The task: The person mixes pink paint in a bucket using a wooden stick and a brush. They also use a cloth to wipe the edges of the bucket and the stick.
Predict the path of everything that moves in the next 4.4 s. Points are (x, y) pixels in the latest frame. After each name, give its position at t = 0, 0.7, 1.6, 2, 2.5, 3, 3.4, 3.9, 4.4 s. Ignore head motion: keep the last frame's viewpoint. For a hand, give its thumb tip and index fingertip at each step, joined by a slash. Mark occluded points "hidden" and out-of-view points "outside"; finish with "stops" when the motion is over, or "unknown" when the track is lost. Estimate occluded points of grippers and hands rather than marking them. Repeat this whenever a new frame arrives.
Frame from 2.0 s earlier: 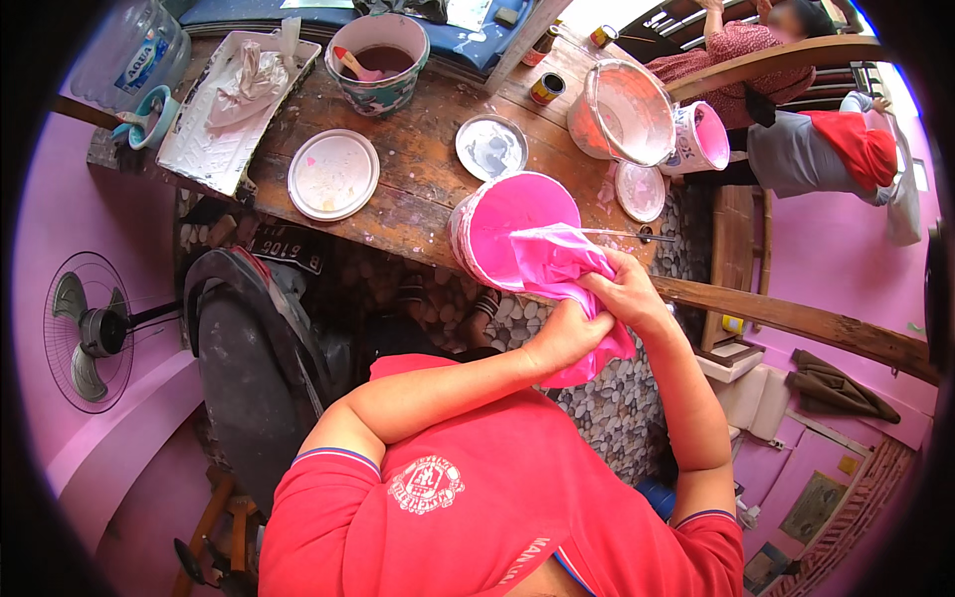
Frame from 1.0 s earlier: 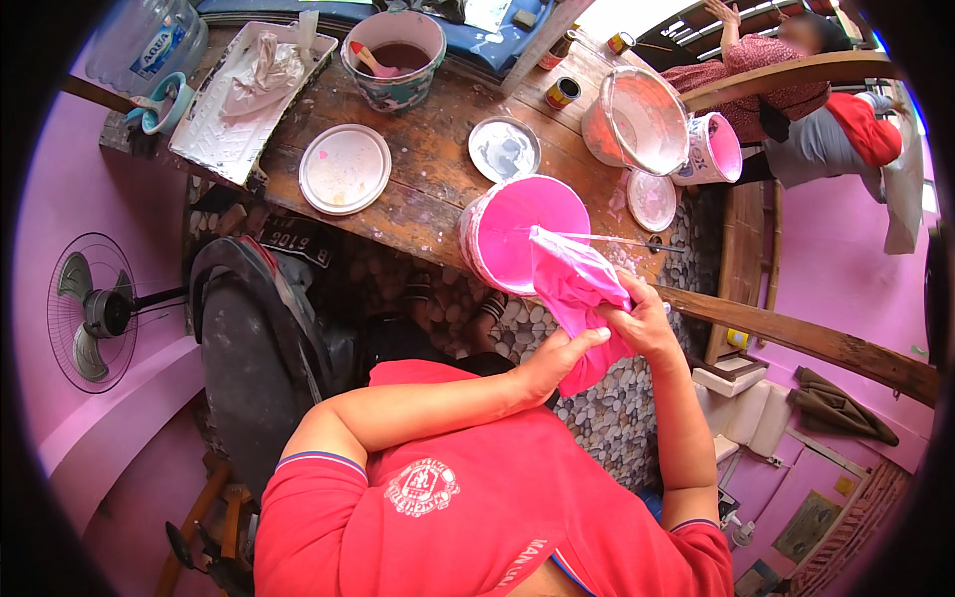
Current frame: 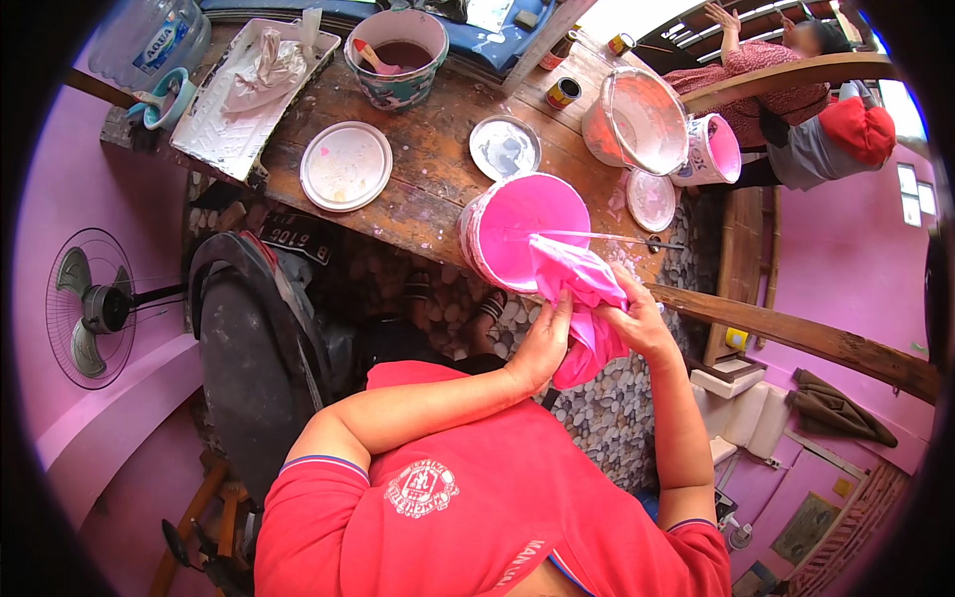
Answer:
pink plastic bag (cloth-like): (582, 300) (581, 296) (589, 294) (595, 297) (595, 293) (598, 297) (612, 300) (665, 328) (807, 316)
left hand: (560, 292)/(577, 285) (578, 300)/(582, 294) (575, 308)/(574, 291) (579, 311)/(577, 293) (581, 311)/(578, 306) (582, 314)/(583, 294) (587, 311)/(582, 287) (633, 337)/(635, 296) (769, 338)/(766, 281)
right hand: (601, 309)/(590, 274) (607, 282)/(591, 273) (620, 308)/(610, 286) (598, 315)/(619, 288) (603, 291)/(623, 273) (620, 291)/(631, 283) (639, 297)/(652, 289) (705, 333)/(716, 329) (865, 334)/(868, 326)

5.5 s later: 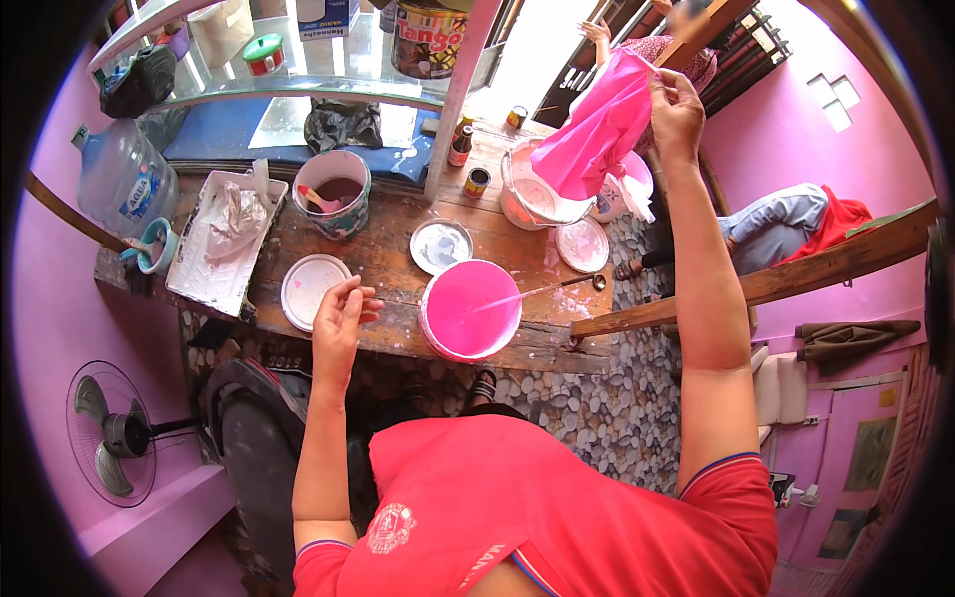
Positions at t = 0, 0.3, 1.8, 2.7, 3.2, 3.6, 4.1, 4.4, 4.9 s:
pink plastic bag (cloth-like): (600, 131) (590, 134) (550, 182) (553, 176) (557, 163) (546, 193) (540, 186) stops
left hand: (356, 293)/(363, 279) (354, 323)/(361, 311) (394, 353)/(397, 348) (399, 369)/(400, 364) (399, 361)/(400, 357) (391, 369)/(394, 365) (401, 365)/(403, 361) (410, 358)/(411, 354) (426, 337)/(422, 332)
right hand: (649, 76)/(652, 75) (638, 84)/(640, 86) (571, 165)/(577, 162) (576, 146)/(580, 146) (590, 132)/(591, 131) (571, 189)/(574, 188) (561, 178)/(567, 173) (570, 180)/(576, 173) (612, 258)/(589, 250)

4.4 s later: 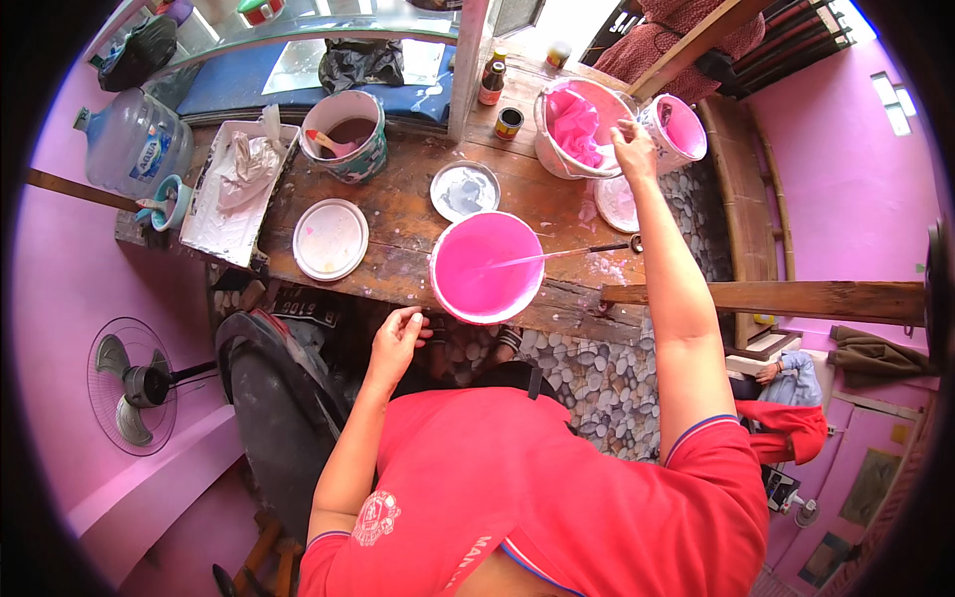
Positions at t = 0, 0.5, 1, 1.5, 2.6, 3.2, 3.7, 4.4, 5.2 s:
printed white bucket of darker pink paint: (673, 133) (673, 133) (673, 133) (673, 133) (668, 146) (742, 231) (700, 393) (546, 464) (360, 234)
paint-covered wooden-handled brush: hidden hidden hidden hidden hidden hidden (714, 397) (593, 407) (396, 242)
left hand: (419, 316)/(421, 310) (435, 294)/(434, 288) (434, 284)/(433, 286) (412, 295)/(420, 296) (481, 378)/(481, 379) (483, 346)/(484, 358) (521, 344)/(522, 348) (430, 334)/(464, 323) (283, 242)/(282, 213)
right hand: (611, 128)/(618, 122) (651, 225)/(626, 212) (572, 336)/(567, 330) (717, 197)/(703, 205) (681, 154)/(672, 149) (758, 248)/(745, 250) (733, 402)/(717, 402) (651, 413)/(633, 396) (433, 233)/(428, 238)

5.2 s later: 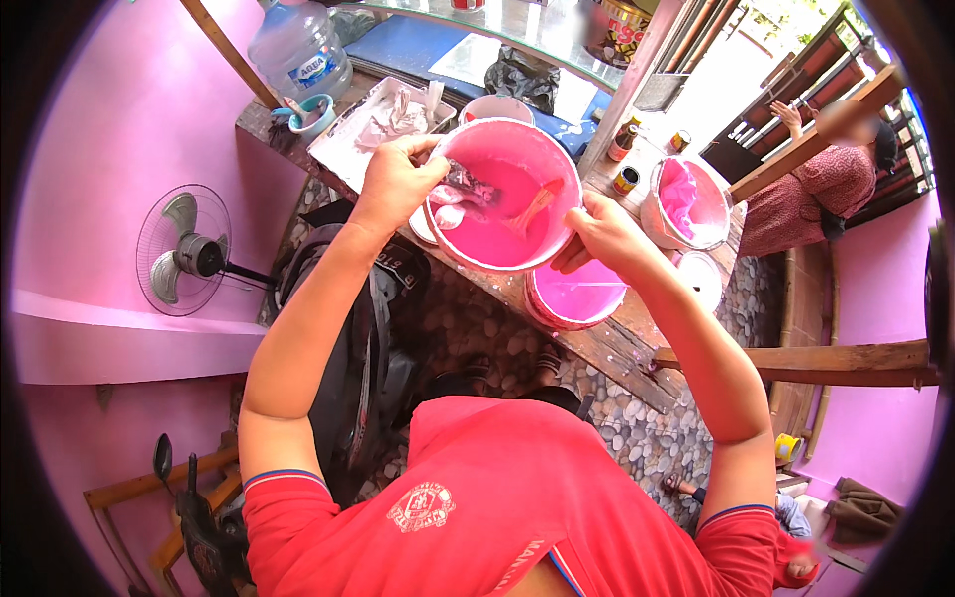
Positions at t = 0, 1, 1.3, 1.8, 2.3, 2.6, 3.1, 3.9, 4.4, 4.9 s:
printed white bucket of darker pink paint: (501, 194) (524, 180) (534, 183) (543, 183) (547, 183) (548, 184) (543, 187) stops
paint-covered wooden-handled brush: (533, 207) (549, 176) (558, 179) (568, 178) (573, 180) (576, 180) (574, 190) stops
left hand: (447, 163)/(453, 146) (484, 150)/(487, 128) (498, 155)/(503, 132) (513, 160)/(520, 135) (524, 166)/(530, 140) (528, 167)/(535, 141) unknown
right hand: (564, 212)/(554, 218) (571, 203)/(559, 197) (576, 212)/(566, 194) (584, 215)/(575, 197) (586, 218)/(578, 197) (587, 219)/(579, 198) (587, 220)/(580, 198) (587, 225)/(580, 202) stops

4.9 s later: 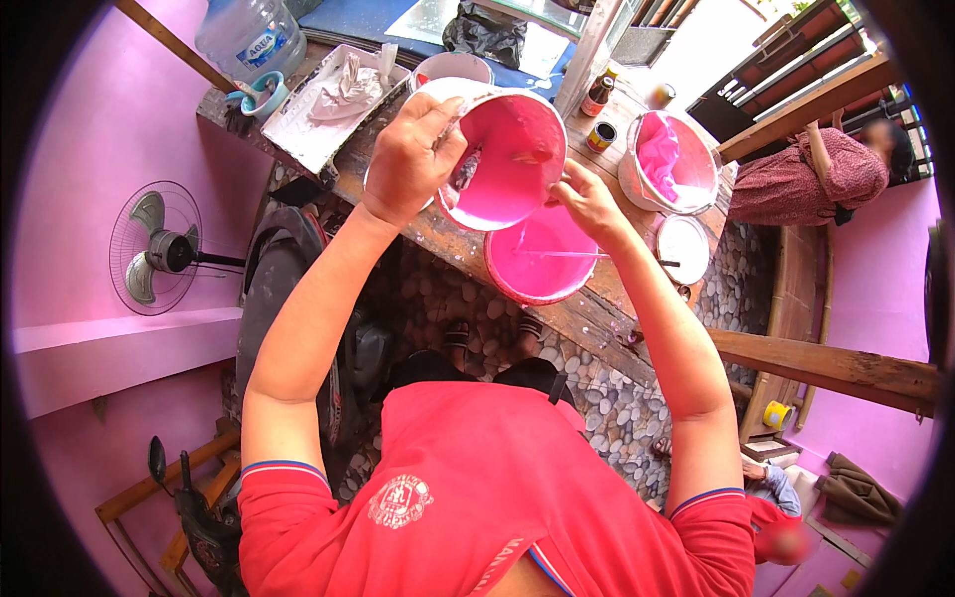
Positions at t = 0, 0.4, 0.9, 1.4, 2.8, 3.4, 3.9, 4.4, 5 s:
printed white bucket of darker pink paint: (494, 157) (457, 156) (428, 197) (444, 195) stops
thin stirring stick with dark handle: (591, 255) (591, 255) (591, 255) (591, 255) (591, 255) (591, 255) (572, 272) (599, 303) (611, 289)
paint-covered wooden-handled brush: (530, 155) (495, 157) (467, 188) (476, 182) stops
left hand: (455, 129)/(461, 100) (398, 135)/(397, 116) (376, 198)/(369, 184) (392, 202)/(386, 191) (398, 200)/(388, 191) (427, 270)/(430, 277) (504, 263)/(497, 249) (493, 258)/(483, 240) (508, 251)/(501, 239)
right hand: (549, 184)/(538, 168) (520, 160)/(518, 169) (478, 175)/(482, 185) (480, 177)/(480, 187) (483, 170)/(496, 180) (604, 298)/(613, 294) (584, 271)/(585, 273) (587, 297)/(586, 284) (605, 280)/(605, 271)

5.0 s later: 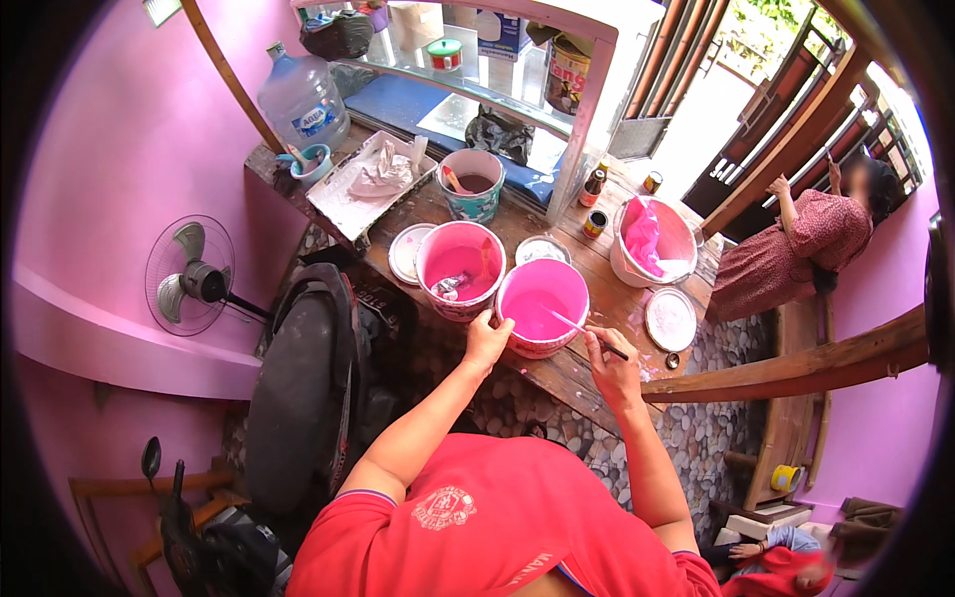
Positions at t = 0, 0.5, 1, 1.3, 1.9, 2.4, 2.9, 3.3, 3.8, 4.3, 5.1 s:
white bucket of bright pink paint: (542, 304) (555, 309) (557, 324) (553, 329) (560, 336) stops
thin stirring stick with dark handle: (585, 331) (597, 328) (601, 340) (579, 365) (587, 384) (589, 386) (588, 385) (583, 386) (575, 390) (587, 379) (569, 378)
left hand: (510, 319)/(505, 311) (512, 319)/(515, 306) (516, 338)/(510, 312) (513, 347)/(504, 320) (522, 355)/(515, 324) stops
right hand: (588, 336)/(588, 329) (600, 333)/(600, 323) (598, 354)/(600, 340) (577, 387)/(574, 375) (574, 400)/(572, 391) (579, 394)/(579, 385) (576, 390)/(577, 382) (572, 393)/(574, 386) (567, 391)/(567, 383) (576, 381)/(578, 375) (565, 380)/(566, 377)

